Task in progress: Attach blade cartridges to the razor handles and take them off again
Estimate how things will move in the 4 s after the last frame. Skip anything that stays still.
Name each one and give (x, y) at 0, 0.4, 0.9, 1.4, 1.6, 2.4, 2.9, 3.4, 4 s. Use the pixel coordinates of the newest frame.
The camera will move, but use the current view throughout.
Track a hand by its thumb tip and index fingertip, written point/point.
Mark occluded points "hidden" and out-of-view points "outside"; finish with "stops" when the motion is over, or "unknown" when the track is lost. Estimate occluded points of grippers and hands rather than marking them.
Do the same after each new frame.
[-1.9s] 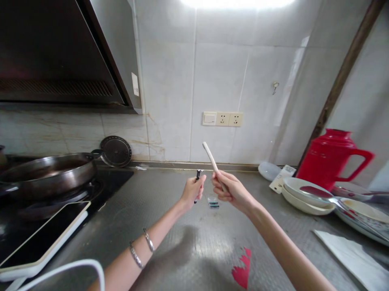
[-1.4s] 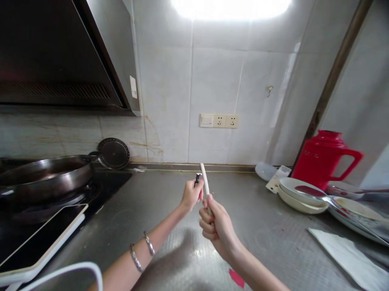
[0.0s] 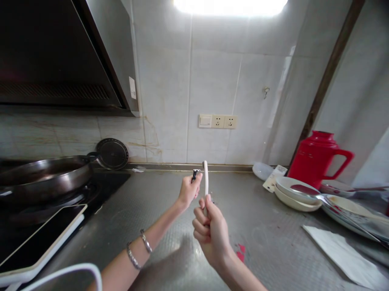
black and silver razor handle: (194, 178) (193, 182) (190, 188) (194, 191) stops
white toothbrush: (207, 191) (211, 182) (210, 173) (208, 177) (208, 177) (207, 177) (209, 175) stops
black and green blade cartridge: (196, 171) (195, 168) (189, 173) (193, 176) stops
left hand: (201, 174)/(196, 188) (201, 173)/(197, 185) (195, 179)/(195, 180) (197, 181)/(198, 182) stops
right hand: (205, 199)/(201, 212) (212, 189)/(204, 192) (210, 170)/(214, 184) (208, 173)/(213, 185) (207, 172)/(213, 185) (207, 172)/(213, 184) (208, 170)/(214, 183) stops

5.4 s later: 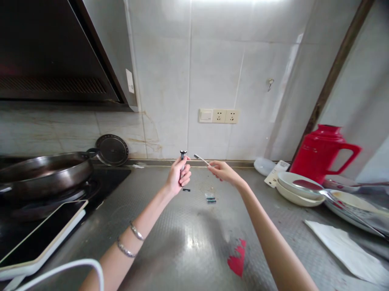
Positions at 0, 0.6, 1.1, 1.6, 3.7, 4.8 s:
black and silver razor handle: (182, 169) (182, 168) (181, 169) (182, 169) (186, 176) (195, 178)
white toothbrush: (208, 165) (208, 212) (206, 216) stops
black and green blade cartridge: (211, 199) (211, 199) (211, 199) (211, 199) (210, 197) (202, 165)
left hand: (188, 158)/(190, 161) (188, 159)/(191, 161) (188, 159)/(191, 161) (189, 160)/(192, 162) (192, 170)/(194, 168) (198, 177)/(198, 175)
right hand: (208, 167)/(207, 169) (207, 203)/(209, 208) (205, 207)/(207, 209) (211, 190)/(214, 192) (214, 196)/(212, 198) (206, 165)/(204, 167)

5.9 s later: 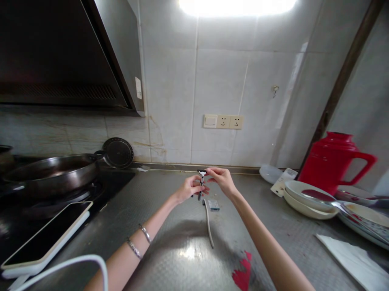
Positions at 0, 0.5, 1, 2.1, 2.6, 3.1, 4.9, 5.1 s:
black and silver razor handle: (201, 186) (203, 186) (203, 186) (195, 178) (198, 184) (200, 214) (199, 218) (199, 218)
black and green blade cartridge: (204, 171) (205, 171) (205, 169) (196, 161) (198, 169) (195, 201) stops
left hand: (206, 188)/(203, 184) (208, 187)/(206, 184) (208, 186)/(206, 182) (195, 173)/(192, 165) (188, 176)/(183, 167) (172, 175)/(170, 166) (188, 195)/(189, 200) (187, 192)/(188, 198)
right hand: (208, 171)/(204, 171) (209, 170)/(206, 171) (210, 169)/(206, 170) (200, 182)/(197, 186) (197, 187)/(201, 197) (203, 216)/(207, 221) (223, 196)/(225, 205) (221, 194)/(224, 203)

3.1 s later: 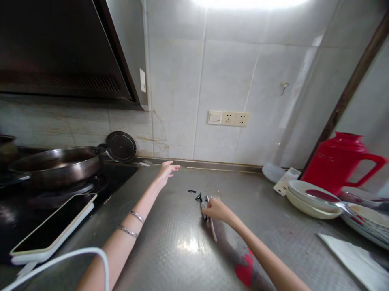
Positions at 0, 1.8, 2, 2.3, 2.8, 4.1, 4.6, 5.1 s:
black and green blade cartridge: (192, 191) (193, 192) (193, 191) (206, 191) (210, 193) (218, 201) stops
left hand: (176, 170)/(174, 161) (191, 190)/(191, 195) (190, 188)/(191, 193) (201, 187)/(203, 192) (206, 190)/(207, 194) (204, 188)/(205, 192) (205, 211)/(198, 217) (205, 216)/(201, 218)
right hand: (206, 211)/(210, 217) (226, 192)/(228, 202) (225, 191)/(227, 200) (214, 195)/(210, 189) (213, 196)/(211, 193) (220, 201)/(219, 200) (222, 192)/(222, 199) (222, 196)/(223, 204)

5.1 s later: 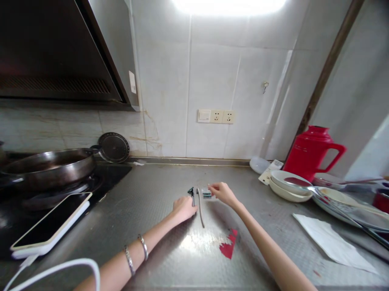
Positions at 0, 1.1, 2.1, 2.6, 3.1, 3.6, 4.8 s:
black and silver razor handle: (193, 201) (244, 195) (251, 206) (250, 203) stops
white toothbrush: (200, 208) (201, 207) (202, 206) (223, 198) (254, 193) (256, 201) (259, 206)
black and green blade cartridge: (207, 193) (207, 193) (207, 193) (207, 193) (207, 193) (207, 192) (238, 195)
black and green blade cartridge: (190, 190) (236, 183) hidden hidden (239, 188) stops
clear plastic cartridge case: (207, 193) (207, 193) (207, 193) (207, 193) (207, 193) (207, 192) (239, 197)
left hand: (195, 207)/(191, 208) (204, 208)/(200, 211) (202, 207)/(200, 210) (222, 203)/(220, 204) (217, 197)/(213, 188) (208, 197)/(207, 185) (229, 205)/(227, 189)
right hand: (210, 188)/(211, 195) (242, 192)/(246, 198) (240, 191)/(241, 195) (219, 189)/(220, 191) (249, 188)/(251, 193) (254, 196)/(254, 198) (244, 207)/(235, 192)

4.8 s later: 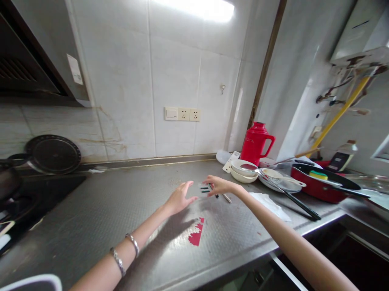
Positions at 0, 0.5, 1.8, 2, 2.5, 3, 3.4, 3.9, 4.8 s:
black and silver razor handle: (216, 195) (216, 195) (216, 195) (216, 195) (216, 195) (216, 195) (216, 195) (216, 195) (210, 184)
black and green blade cartridge: (204, 188) (226, 185) stops
clear plastic cartridge case: (205, 189) (226, 187) stops
left hand: (196, 198)/(194, 183) (184, 196)/(184, 187) (146, 190)/(147, 192) (142, 190)/(144, 196) (143, 197)/(143, 201) (143, 198)/(143, 201) (143, 197)/(143, 201) (144, 197)/(143, 201) (155, 190)/(154, 198)
right hand: (209, 197)/(202, 185) (231, 192)/(223, 182) (186, 183)/(189, 188) (174, 187)/(178, 193) (175, 192)/(178, 197) (176, 192)/(178, 197) (180, 184)/(182, 190) (214, 187)/(217, 188) (211, 187)/(211, 187)

